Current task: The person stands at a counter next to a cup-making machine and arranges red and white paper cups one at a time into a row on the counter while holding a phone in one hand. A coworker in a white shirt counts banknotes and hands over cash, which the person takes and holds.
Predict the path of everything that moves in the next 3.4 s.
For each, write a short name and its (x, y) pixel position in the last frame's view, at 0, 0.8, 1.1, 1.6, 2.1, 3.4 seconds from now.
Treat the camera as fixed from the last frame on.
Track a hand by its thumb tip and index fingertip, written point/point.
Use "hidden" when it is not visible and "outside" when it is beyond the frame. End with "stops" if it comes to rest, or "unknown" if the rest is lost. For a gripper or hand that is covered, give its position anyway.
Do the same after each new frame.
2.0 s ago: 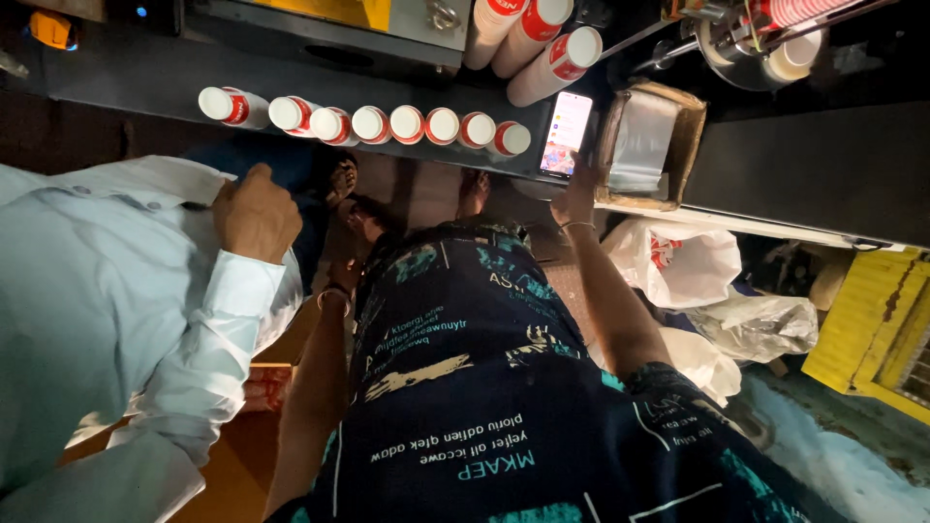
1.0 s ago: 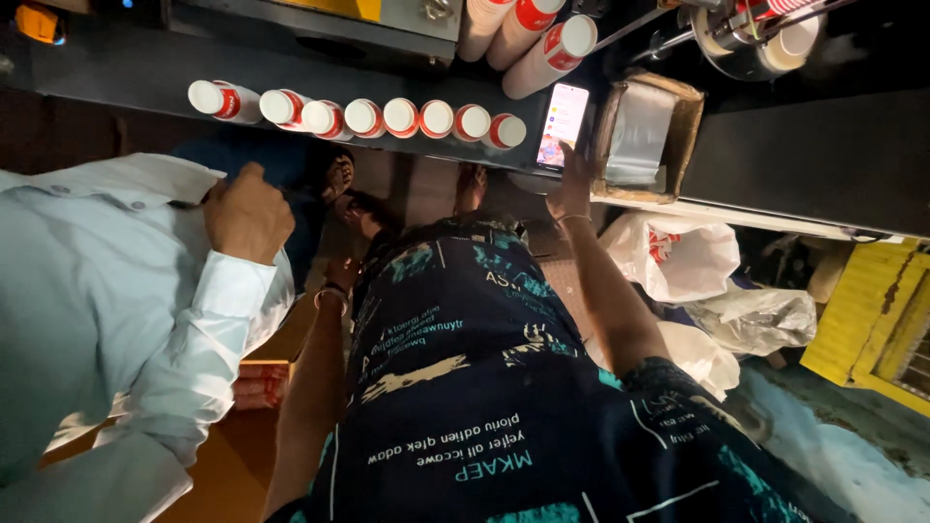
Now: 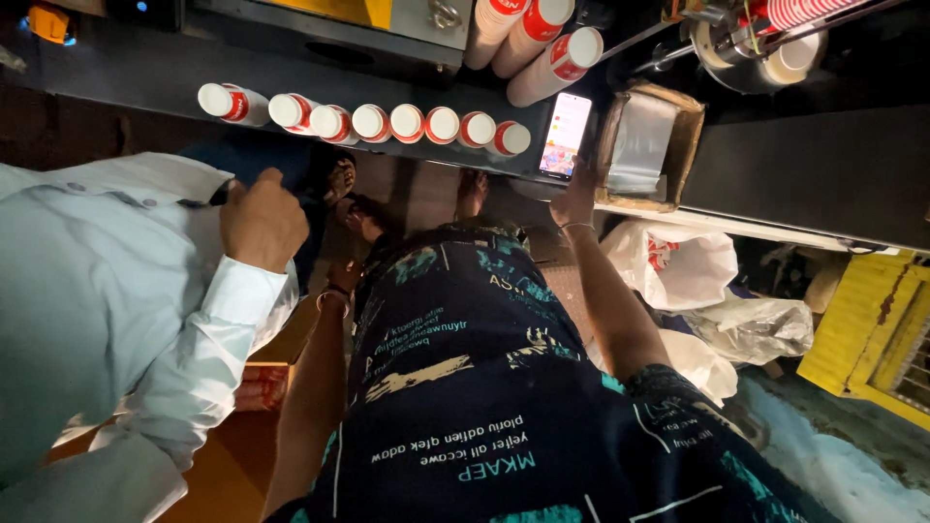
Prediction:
left hand: (271, 177)/(291, 186) (362, 258)/(358, 266) (365, 252)/(351, 260) (364, 258)/(352, 270) (362, 259)/(356, 265) (378, 245)/(373, 244)

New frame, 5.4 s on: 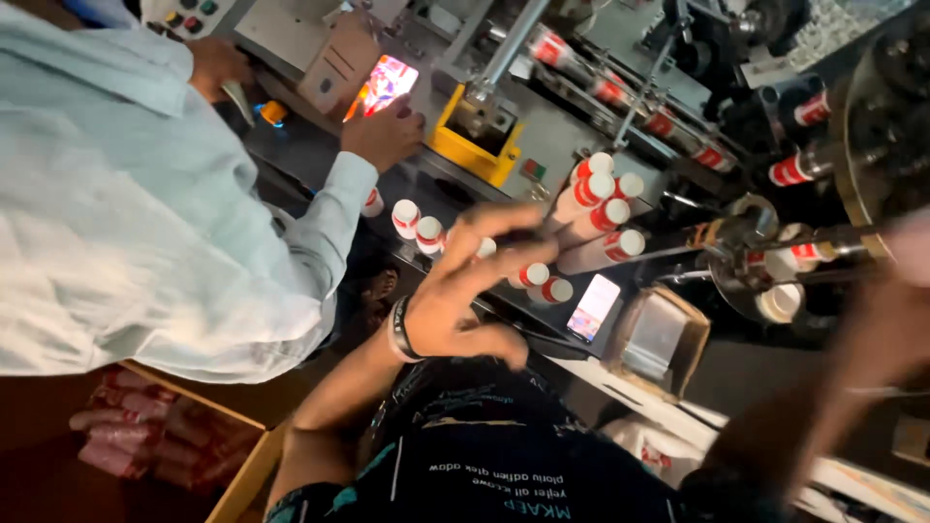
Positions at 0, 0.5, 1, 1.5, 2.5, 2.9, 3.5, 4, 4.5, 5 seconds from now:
long stack of red and white paper cups: hidden (697, 322) (690, 388) (579, 304) stops
short stack of red and white paper cups: hidden (553, 327) (495, 316) (486, 320) (532, 325) (701, 226) (645, 186) stops
left hand: (526, 344)/(537, 261) (554, 332)/(563, 303) (507, 319)/(520, 297) (495, 324)/(499, 302) (520, 314)/(535, 302) (502, 280)/(529, 301) (436, 301)/(463, 318) (478, 314)/(491, 327) (467, 323)/(474, 328) (467, 324)/(474, 328)
right hand: (813, 292)/(880, 256) (670, 333)/(684, 302) (597, 353)/(625, 326) (558, 297)/(590, 291) (558, 328)/(573, 300) (656, 227)/(678, 215) (702, 270)/(711, 268) (639, 322)/(642, 319) (574, 343)/(591, 313) (578, 346)/(594, 318)

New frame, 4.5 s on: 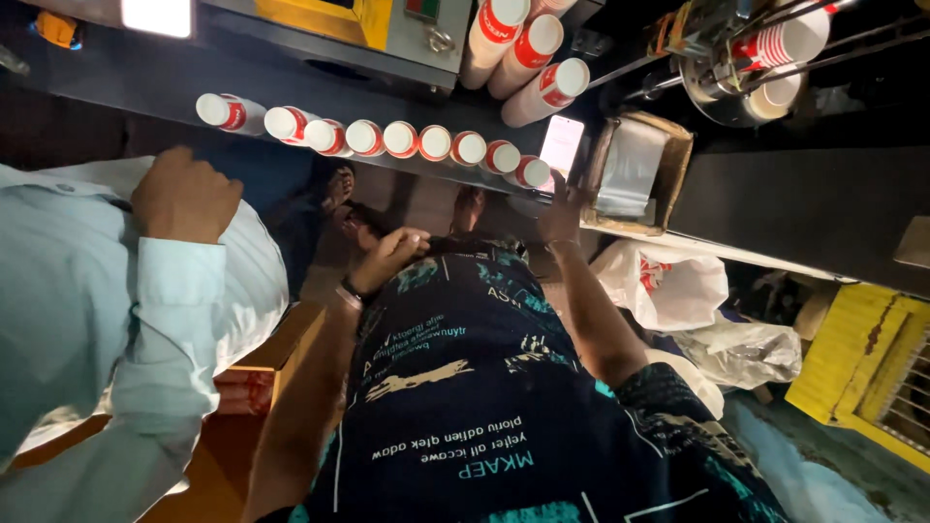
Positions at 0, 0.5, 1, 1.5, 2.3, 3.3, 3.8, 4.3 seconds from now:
left hand: (415, 238)/(428, 237) (417, 238)/(428, 237) (435, 244)/(442, 242) (440, 258)/(440, 257) (436, 247)/(425, 238) (430, 250)/(419, 242) (368, 198)/(410, 185) (268, 197)/(258, 195)
right hand: (545, 208)/(554, 170) (549, 211)/(557, 176) (553, 213)/(567, 177) (551, 211)/(565, 181) (556, 211)/(569, 179) (550, 216)/(563, 181) (556, 227)/(571, 190) (559, 215)/(561, 180)

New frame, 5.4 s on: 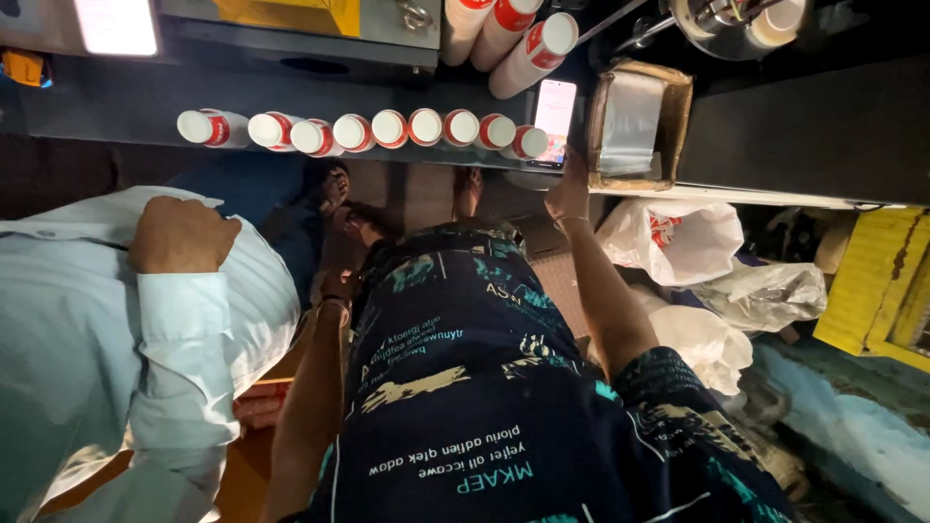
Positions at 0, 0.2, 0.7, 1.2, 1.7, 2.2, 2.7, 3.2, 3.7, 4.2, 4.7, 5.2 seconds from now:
left hand: (362, 268)/(351, 266) (363, 265)/(354, 261) (362, 266)/(355, 265) (360, 262)/(354, 260) (385, 250)/(393, 210) (339, 233)/(362, 196) (356, 264)/(347, 260) (341, 231)/(324, 224) (287, 209)/(270, 203) (376, 258)/(382, 211) (334, 216)/(415, 219) (434, 248)/(428, 228)
right hand: (561, 182)/(567, 144) (560, 181)/(567, 144) (559, 185)/(561, 145) (554, 193)/(548, 158) (550, 187)/(550, 147) (548, 193)/(555, 158) (550, 193)/(557, 157) (545, 219)/(555, 196) (572, 181)/(581, 149) (559, 201)/(568, 160) (555, 210)/(555, 165) (561, 210)/(559, 166)

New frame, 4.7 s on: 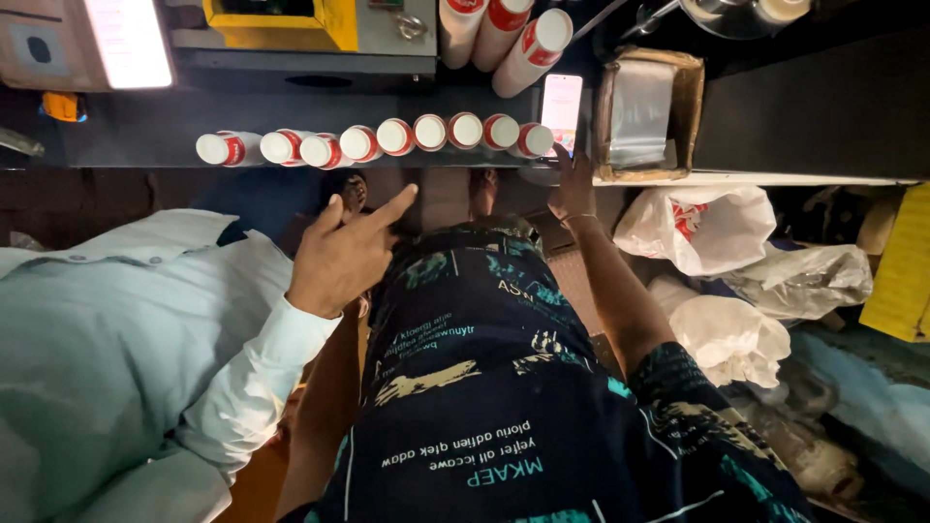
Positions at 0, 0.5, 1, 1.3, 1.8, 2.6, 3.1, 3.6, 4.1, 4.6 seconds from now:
left hand: (329, 188)/(410, 191) (441, 233)/(434, 214) (433, 241)/(423, 235) (387, 214)/(380, 213) (423, 216)/(417, 228) (264, 165)/(248, 128) (125, 96)/(107, 43) (174, 90)/(139, 64) (66, 108)/(110, 43) (57, 116)/(109, 49)
right hand: (560, 189)/(557, 143) (567, 189)/(562, 144) (569, 191)/(589, 149) (555, 168)/(573, 125) (565, 170)/(574, 126) (573, 166)/(586, 118) (574, 167)/(589, 123) (579, 167)/(597, 128) (574, 164)/(589, 129) (573, 167)/(583, 131)

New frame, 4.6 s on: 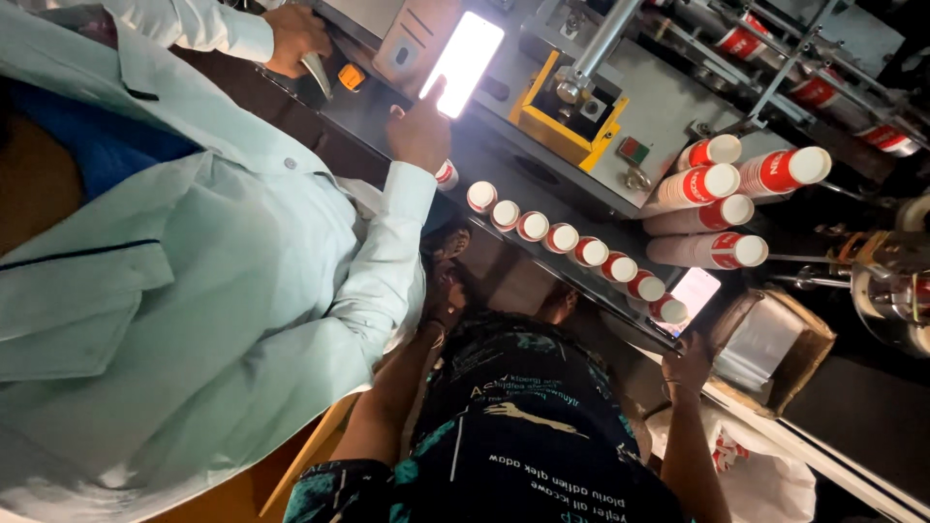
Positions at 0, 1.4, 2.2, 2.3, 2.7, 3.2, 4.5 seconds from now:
left hand: (387, 92)/(442, 76) (627, 309)/(633, 294) (521, 321)/(525, 306) (528, 326)/(526, 320) (530, 337)/(518, 330) (481, 307)/(471, 300) (552, 375)/(545, 271)

